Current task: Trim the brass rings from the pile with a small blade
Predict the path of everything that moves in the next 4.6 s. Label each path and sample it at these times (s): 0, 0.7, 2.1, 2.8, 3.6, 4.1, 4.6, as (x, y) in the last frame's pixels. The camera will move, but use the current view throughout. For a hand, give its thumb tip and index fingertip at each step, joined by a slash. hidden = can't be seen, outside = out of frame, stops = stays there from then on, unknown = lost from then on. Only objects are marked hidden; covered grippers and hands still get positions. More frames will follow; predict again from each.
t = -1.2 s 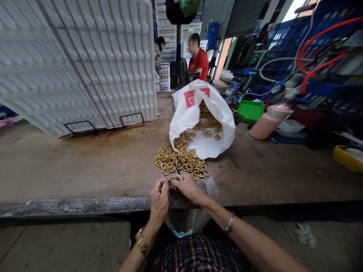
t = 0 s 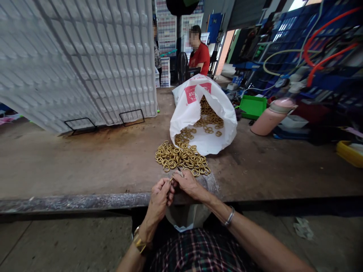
small blade with white-wrapped handle: (180, 172) (175, 183) (175, 178) (180, 173) (180, 174) (180, 173) (174, 182)
small bunch of brass rings: hidden hidden (163, 191) (165, 193) (169, 195) (164, 195) (165, 195)
left hand: (171, 180)/(173, 186) (171, 181)/(171, 188) (165, 177)/(165, 177) (173, 177)/(173, 181) (172, 179)/(172, 184) (168, 179)/(168, 184) (168, 179)/(167, 184)
right hand: (174, 175)/(175, 184) (179, 183)/(174, 183) (174, 179)/(170, 177) (173, 174)/(174, 180) (173, 175)/(174, 180) (173, 174)/(173, 180) (177, 185)/(171, 183)

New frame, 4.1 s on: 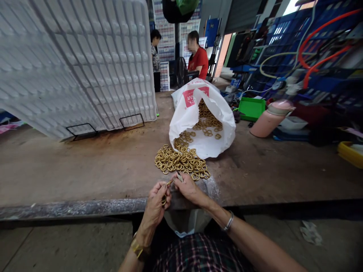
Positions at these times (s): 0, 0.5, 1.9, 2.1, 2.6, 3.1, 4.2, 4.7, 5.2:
small blade with white-wrapped handle: (180, 177) (174, 187) (170, 170) (180, 170) (183, 174) (179, 177) (176, 180) (168, 171) (178, 177)
small bunch of brass rings: (164, 200) (164, 201) (154, 199) hidden hidden hidden hidden (160, 201) hidden
brass ring: hidden hidden hidden (176, 175) (172, 180) (171, 184) (172, 187) hidden hidden
left hand: (168, 184)/(167, 188) (167, 184)/(167, 188) (156, 184)/(156, 188) (164, 180)/(163, 179) (171, 181)/(173, 183) (171, 182)/(172, 187) (171, 188)/(172, 196) (161, 186)/(164, 188) (165, 181)/(164, 180)
right hand: (173, 179)/(172, 184) (177, 189)/(170, 187) (172, 172)/(169, 169) (175, 170)/(174, 173) (175, 176)/(177, 183) (172, 177)/(176, 184) (181, 184)/(176, 182) (173, 171)/(170, 169) (172, 175)/(171, 179)

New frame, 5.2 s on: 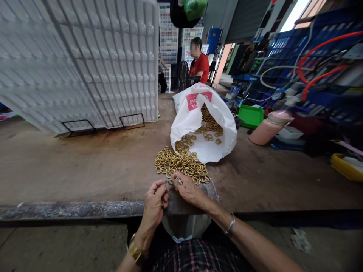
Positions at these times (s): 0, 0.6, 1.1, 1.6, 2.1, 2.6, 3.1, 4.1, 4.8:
small blade with white-wrapped handle: (179, 181) (179, 180) (178, 180) (179, 181) (173, 190) (173, 172) (175, 180) (177, 182) (172, 190)
brass ring: hidden hidden hidden hidden hidden hidden (170, 178) (169, 188) (168, 188)
left hand: (167, 184)/(165, 183) (169, 184)/(168, 187) (170, 187)/(170, 190) (169, 188)/(169, 192) (168, 187)/(168, 192) (164, 188)/(165, 194) (163, 187)/(161, 190) (170, 188)/(169, 193) (166, 187)/(167, 193)
right hand: (173, 178)/(172, 182) (171, 181)/(172, 187) (171, 181)/(174, 186) (172, 180)/(172, 187) (178, 192)/(173, 189) (176, 175)/(174, 170) (175, 182)/(170, 177) (170, 182)/(171, 188) (176, 193)/(170, 192)

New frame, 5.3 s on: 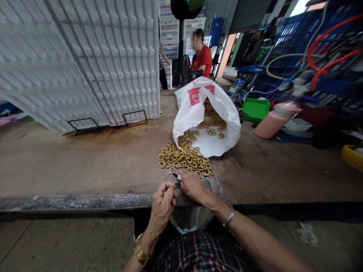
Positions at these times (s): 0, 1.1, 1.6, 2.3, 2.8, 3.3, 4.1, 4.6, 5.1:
small blade with white-wrapped handle: (178, 177) (177, 175) (179, 180) (182, 177) (183, 177) (177, 185) (188, 175) (187, 176) (190, 176)
brass ring: (172, 170) (170, 177) (171, 182) (173, 182) (173, 182) (172, 183) hidden hidden hidden
left hand: (174, 184)/(175, 192) (167, 181)/(166, 181) (169, 180)/(170, 182) (173, 181)/(174, 185) (172, 182)/(173, 188) (171, 183)/(172, 191) (186, 207)/(188, 210) unknown
right hand: (183, 181)/(179, 178) (173, 175)/(172, 175) (173, 178)/(174, 180) (175, 176)/(177, 182) (177, 176)/(176, 182) (179, 187)/(175, 186) (191, 177)/(188, 170) (190, 179)/(186, 170) (193, 179)/(185, 172)

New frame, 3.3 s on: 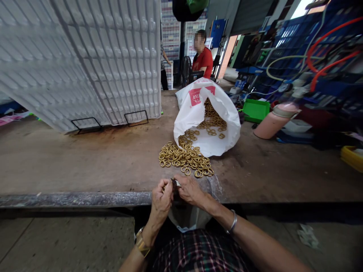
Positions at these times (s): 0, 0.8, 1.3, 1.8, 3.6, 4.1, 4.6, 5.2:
small blade with white-wrapped handle: (177, 184) (188, 174) (187, 175) (190, 175) (180, 173) (183, 173) (183, 174) (186, 172)
brass ring: hidden hidden hidden (185, 171) (174, 175) (175, 176) stops
left hand: (171, 181)/(172, 189) (186, 206)/(188, 209) unknown
right hand: (180, 185)/(175, 185) (191, 176)/(188, 169) (190, 178)/(186, 169) (193, 178)/(185, 171) (175, 173)/(174, 177) (177, 172)/(176, 177) stops

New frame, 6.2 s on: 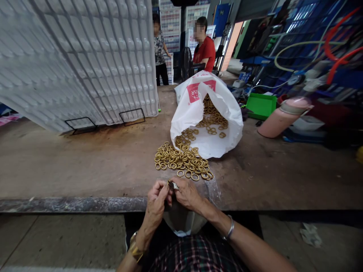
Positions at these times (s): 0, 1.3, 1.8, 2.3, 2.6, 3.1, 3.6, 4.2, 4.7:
small blade with white-wrapped handle: (175, 186) (182, 172) (182, 180) (181, 177) (179, 182) (180, 181) (174, 190) (186, 180) (187, 177)
brass ring: (170, 183) (165, 199) hidden hidden hidden hidden hidden hidden hidden
brass ring: (180, 173) (179, 177) (172, 182) (171, 185) (169, 186) (169, 188) (169, 189) (173, 194) (164, 201)
left hand: (168, 185)/(169, 190) (166, 187)/(167, 190) (173, 183)/(174, 186) (171, 185)/(172, 190) (170, 186)/(171, 191) (169, 188)/(170, 193) (170, 188)/(170, 193) (172, 195)/(172, 201) (166, 188)/(168, 191)
right hand: (175, 187)/(170, 190) (184, 174)/(182, 171) (176, 179)/(176, 181) (173, 179)/(176, 188) (171, 181)/(172, 187) (173, 181)/(172, 187) (177, 192)/(172, 191) (192, 184)/(186, 179) (187, 179)/(188, 175)

